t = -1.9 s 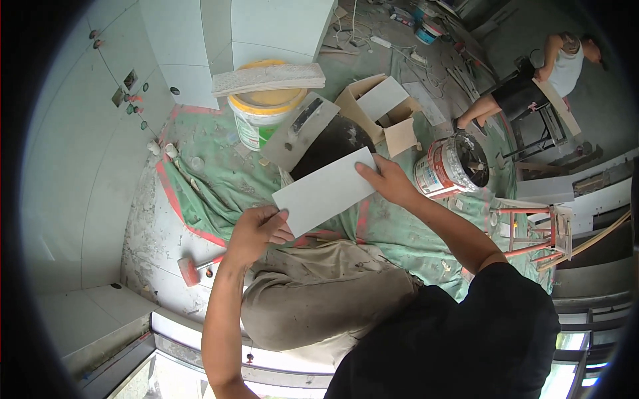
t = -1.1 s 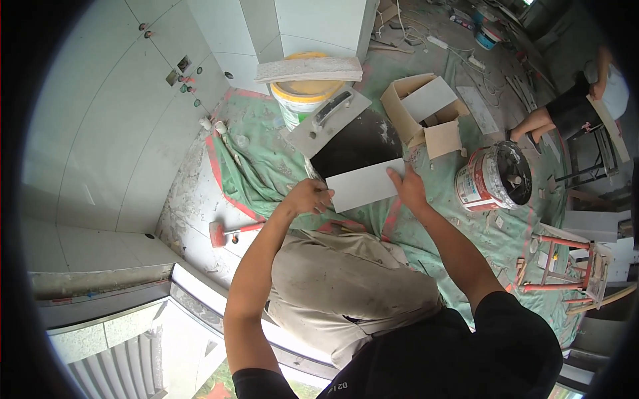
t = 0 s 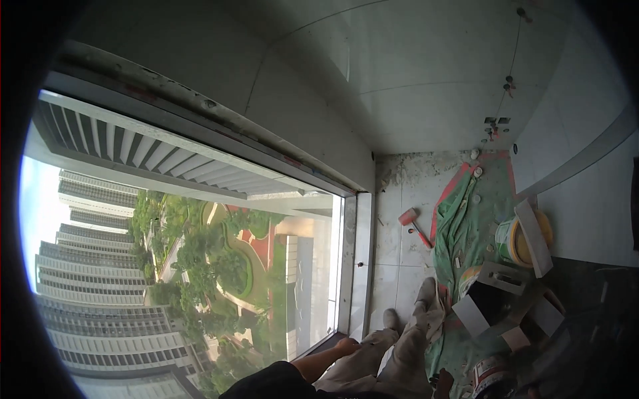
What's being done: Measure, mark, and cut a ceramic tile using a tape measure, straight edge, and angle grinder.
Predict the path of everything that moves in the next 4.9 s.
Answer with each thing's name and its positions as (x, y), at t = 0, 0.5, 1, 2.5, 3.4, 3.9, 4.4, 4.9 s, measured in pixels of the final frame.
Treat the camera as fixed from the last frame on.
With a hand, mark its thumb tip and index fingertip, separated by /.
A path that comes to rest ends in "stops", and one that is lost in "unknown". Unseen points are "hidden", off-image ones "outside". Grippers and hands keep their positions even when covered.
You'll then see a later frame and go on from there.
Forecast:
left hand: (364, 347)/(360, 345) (349, 295)/(354, 290) (330, 360)/(327, 359) (434, 386)/(438, 372) outside outside outside outside
right hand: (444, 367)/(439, 371) (474, 329)/(472, 329) (441, 378)/(440, 378) outside outside outside outside outside

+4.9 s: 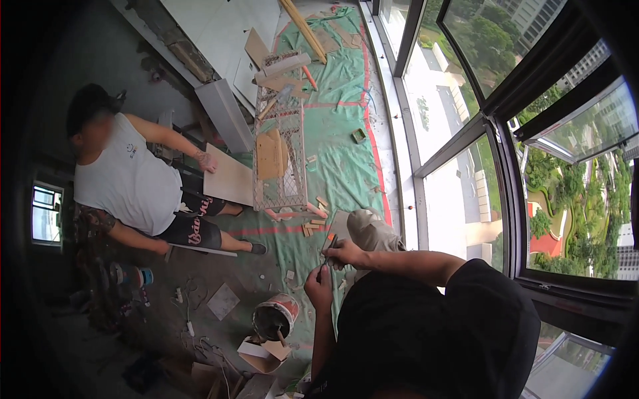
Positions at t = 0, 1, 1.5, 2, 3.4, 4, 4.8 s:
black marker pen: (327, 253) (348, 114) (345, 69) (344, 40) (348, 0) (372, 38) (359, 19)
long metal measuring tape strip: hidden (368, 46) (368, 46) (368, 46) (368, 46) (368, 46) (358, 20)
left hand: (324, 266)/(323, 266) (332, 100)/(334, 105) (334, 39)/(335, 44) (338, 10)/(339, 16) outside (348, 29)/(342, 35) (338, 23)/(339, 27)
right hand: (323, 249)/(328, 259) (346, 80)/(346, 78) (344, 42)/(346, 43) (346, 16)/(349, 17) outside (367, 34)/(369, 37) (350, 11)/(348, 12)

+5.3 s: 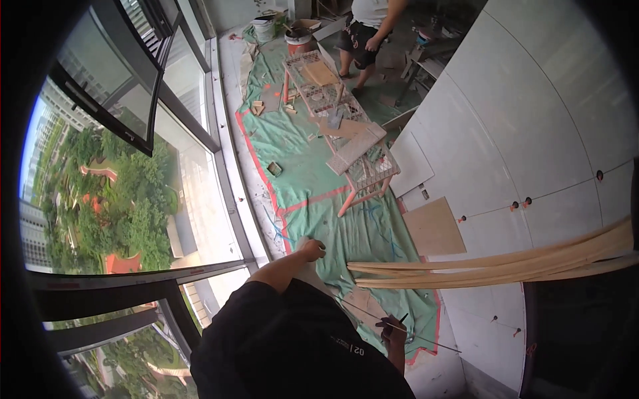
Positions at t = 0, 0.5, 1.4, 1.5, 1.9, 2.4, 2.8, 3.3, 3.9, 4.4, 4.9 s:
black marker pen: (400, 321) (336, 205) (340, 96) (344, 92) (327, 78) (275, 52) (276, 53) (279, 26) (261, 16) (249, 8) (254, 4)
long metal measuring tape strip: (384, 321) (331, 224) (340, 107) (347, 102) (331, 93) (271, 70) (275, 65) (284, 40) (254, 34) (233, 30) (227, 24)
left hand: (325, 254)/(324, 249) (253, 236)/(254, 237) (226, 168)/(227, 174) (226, 159)/(226, 165) (225, 134)/(226, 138) (220, 82)/(223, 84) (229, 64)/(232, 67) (223, 48)/(224, 52) (232, 33)/(234, 37) (225, 18)/(227, 21) (216, 10)/(218, 11)
right hand: (391, 317)/(383, 320) (324, 215)/(325, 217) (335, 94)/(339, 100) (333, 92)/(337, 98) (321, 76)/(326, 81) (269, 51)/(276, 53) (272, 51)/(276, 55) (275, 25)/(279, 28) (257, 16)/(262, 17) (246, 8)/(250, 8) (252, 5)/(254, 6)

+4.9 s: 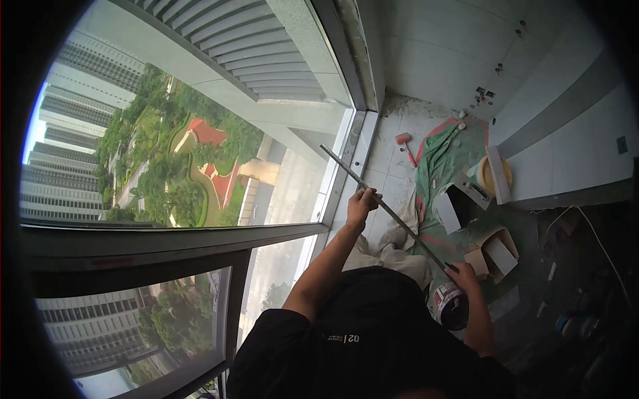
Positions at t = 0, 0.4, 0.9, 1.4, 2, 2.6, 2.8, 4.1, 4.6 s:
black marker pen: (452, 268) (442, 195) (499, 162) (488, 174) (413, 115) (421, 154) (419, 152) (396, 157) (392, 159)
long metal measuring tape strip: (384, 206) (413, 114) (457, 146) (394, 128) (362, 92) (363, 128) (367, 133) (356, 110) (366, 90)
left hand: (369, 189)/(375, 191) (415, 123)/(420, 124) (452, 137)/(453, 133) (444, 142)/(446, 136) (388, 91)/(387, 93) (384, 131)/(384, 130) (382, 133)/(383, 133) (365, 115)/(365, 113) (371, 94)/(368, 94)
right hand: (445, 270)/(449, 267) (437, 194)/(440, 188) (509, 152)/(503, 156) (508, 161)/(500, 161) (408, 111)/(402, 118) (417, 151)/(418, 159) (414, 150)/(416, 157) (393, 156)/(392, 159) (389, 158)/(389, 161)

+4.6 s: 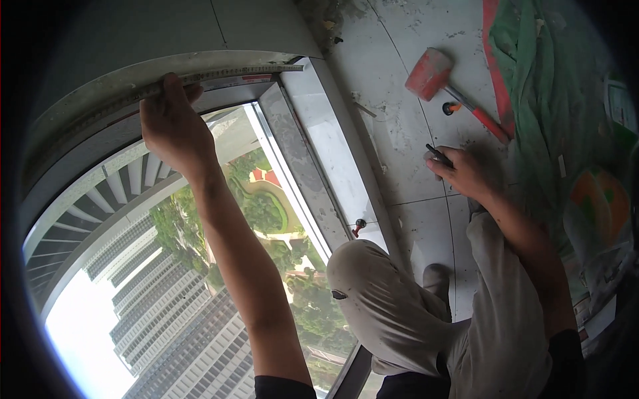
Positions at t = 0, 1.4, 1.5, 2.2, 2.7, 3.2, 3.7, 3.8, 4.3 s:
long metal measuring tape strip: (150, 91) (166, 64) (167, 63) (169, 66) (183, 64) (182, 65) (186, 62) (186, 62) (181, 66)
left hand: (174, 76)/(180, 80) (174, 54)/(177, 61) (175, 53)/(177, 61) (186, 56)/(189, 65) (209, 53)/(212, 63) (207, 55)/(208, 63) (210, 53)/(211, 63) (210, 53)/(210, 63) (217, 53)/(220, 67)

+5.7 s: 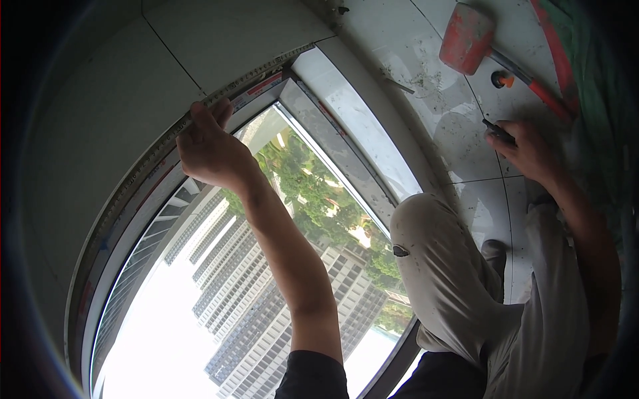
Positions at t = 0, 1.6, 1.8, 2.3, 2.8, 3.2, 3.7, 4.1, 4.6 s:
black marker pen: (499, 131) (500, 126) (501, 126) (497, 334) (566, 393) hidden hidden hidden hidden
long metal measuring tape strip: (175, 129) (170, 131) (172, 132) (205, 198) hidden hidden hidden hidden hidden
left hand: (197, 104)/(211, 108) (197, 102)/(210, 104) (199, 101)/(212, 104) (200, 209)/(211, 180) unknown
right hand: (492, 138)/(498, 141) (491, 133)/(501, 139) (491, 133)/(501, 140) (483, 357)/(484, 327) (566, 387)/(572, 386) unknown

